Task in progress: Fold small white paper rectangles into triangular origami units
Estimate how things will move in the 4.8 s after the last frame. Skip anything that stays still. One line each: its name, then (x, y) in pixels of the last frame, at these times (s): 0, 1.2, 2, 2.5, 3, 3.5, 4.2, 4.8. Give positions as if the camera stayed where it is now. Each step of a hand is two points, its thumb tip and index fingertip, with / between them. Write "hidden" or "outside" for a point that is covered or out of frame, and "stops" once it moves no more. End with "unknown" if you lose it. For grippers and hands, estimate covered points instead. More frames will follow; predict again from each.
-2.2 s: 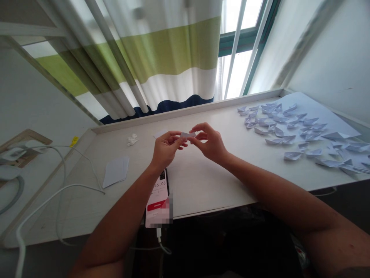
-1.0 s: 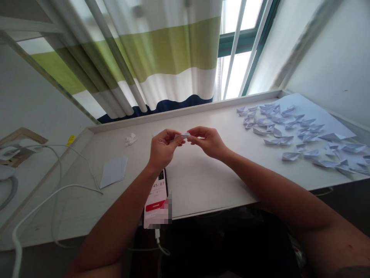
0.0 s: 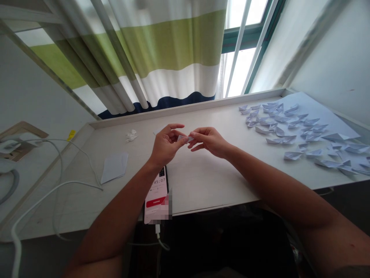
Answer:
small white folded paper boat: (186, 139) (186, 129) (188, 128) (188, 130) (186, 134) (189, 132) (186, 135) (184, 136)
left hand: (191, 139)/(185, 128) (184, 131)/(179, 132) (184, 131)/(180, 130) (184, 136)/(185, 134) (190, 139)/(184, 139) (191, 139)/(187, 131) (192, 138)/(186, 131) (187, 141)/(189, 133)
right hand: (189, 133)/(189, 139) (191, 130)/(192, 131) (193, 129)/(193, 132) (192, 129)/(192, 130) (188, 136)/(189, 133) (188, 136)/(186, 130) (187, 137)/(182, 135) (184, 144)/(181, 136)

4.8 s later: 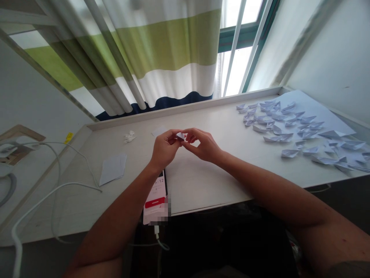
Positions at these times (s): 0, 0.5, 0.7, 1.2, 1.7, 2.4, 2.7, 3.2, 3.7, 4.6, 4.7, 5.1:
left hand: (184, 141)/(186, 133) (184, 135)/(181, 128) (190, 139)/(181, 125) (193, 142)/(190, 143) (190, 139)/(188, 138) (188, 135)/(189, 136) (188, 135)/(187, 138) (187, 136)/(183, 137) (188, 136)/(183, 133) (189, 137)/(187, 141) (189, 138)/(186, 141) (190, 141)/(187, 141)
right hand: (181, 144)/(178, 136) (186, 139)/(179, 138) (185, 134)/(184, 133) (183, 138)/(186, 137) (186, 138)/(185, 136) (186, 137)/(186, 139) (184, 135)/(187, 137) (186, 133)/(189, 135) (184, 136)/(188, 133) (185, 135)/(187, 136) (185, 136)/(186, 136) (183, 139)/(186, 140)

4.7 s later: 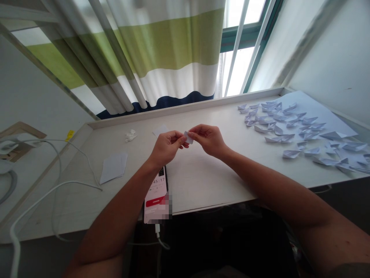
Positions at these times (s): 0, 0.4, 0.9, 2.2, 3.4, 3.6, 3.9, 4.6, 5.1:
left hand: (191, 137)/(188, 140) (192, 140)/(188, 140) (189, 134)/(186, 130) (188, 134)/(185, 129) (192, 136)/(191, 138) (191, 135)/(190, 137) (191, 135)/(189, 137) (188, 136)/(187, 139) (189, 139)/(191, 136)
right hand: (187, 135)/(188, 135) (185, 138)/(187, 139) (183, 144)/(182, 142) (187, 139)/(184, 138) (187, 137)/(191, 132) (188, 133)/(189, 134) (187, 135)/(188, 141) (186, 138)/(189, 143) (186, 137)/(191, 140)

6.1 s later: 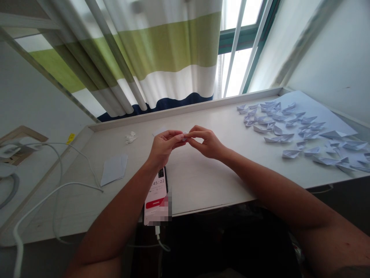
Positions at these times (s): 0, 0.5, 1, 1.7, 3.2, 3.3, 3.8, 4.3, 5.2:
small white folded paper boat: (184, 137) (185, 137) (186, 137) (187, 138) (187, 137) (189, 136) (187, 137) (186, 138) (191, 132)
left hand: (186, 135)/(182, 134) (192, 138)/(185, 130) (188, 133)/(186, 136) (191, 136)/(187, 137) (190, 139)/(186, 138) (190, 140)/(186, 141) (190, 139)/(186, 139) (188, 138)/(187, 137) (196, 133)/(191, 131)
right hand: (186, 140)/(182, 142) (184, 138)/(185, 138) (186, 135)/(188, 138) (186, 135)/(187, 138) (186, 138)/(191, 134) (187, 137)/(190, 134) (188, 131)/(189, 135) (185, 137)/(186, 135) (189, 128)/(192, 131)

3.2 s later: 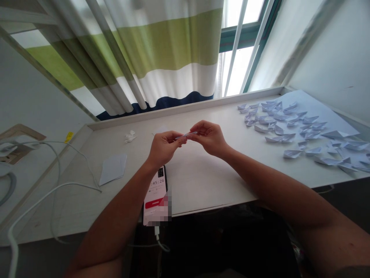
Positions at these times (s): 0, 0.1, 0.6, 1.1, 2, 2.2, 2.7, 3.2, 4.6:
small white folded paper boat: (187, 136) (189, 136) (186, 136) (186, 137) (191, 131) (209, 115) (244, 105) (245, 106) hidden
small white paper rectangle: (158, 132) (158, 132) (158, 132) (158, 132) (158, 132) (158, 132) (158, 132) (158, 132) (182, 131)
left hand: (190, 138)/(186, 137) (190, 139)/(186, 140) (190, 138)/(185, 138) (188, 137)/(187, 136) (196, 132)/(191, 130) (214, 117)/(207, 117) (242, 104)/(237, 107) (236, 114)/(234, 113) (180, 138)/(179, 133)
right hand: (186, 137)/(191, 133) (187, 136)/(189, 133) (188, 130)/(189, 134) (185, 136)/(186, 134) (189, 127)/(192, 130) (207, 111)/(210, 115) (245, 102)/(247, 104) (249, 106)/(248, 109) (181, 136)/(185, 134)

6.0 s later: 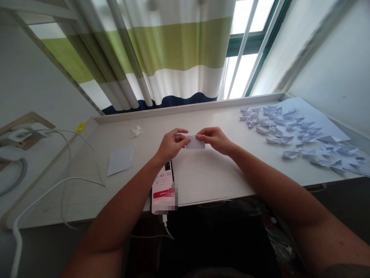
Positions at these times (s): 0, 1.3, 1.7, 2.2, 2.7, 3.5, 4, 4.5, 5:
left hand: (193, 141)/(190, 135) (196, 141)/(192, 145) (196, 137)/(191, 141) (195, 136)/(190, 144) (195, 139)/(191, 141) (194, 141)/(193, 136) (197, 141)/(193, 145) stops
right hand: (195, 137)/(196, 139) (197, 133)/(200, 139) (195, 136)/(199, 147) (194, 137)/(202, 151) (197, 138)/(193, 137) (195, 137)/(193, 137) (194, 138)/(193, 142) (191, 140)/(194, 144) (192, 139)/(195, 144)

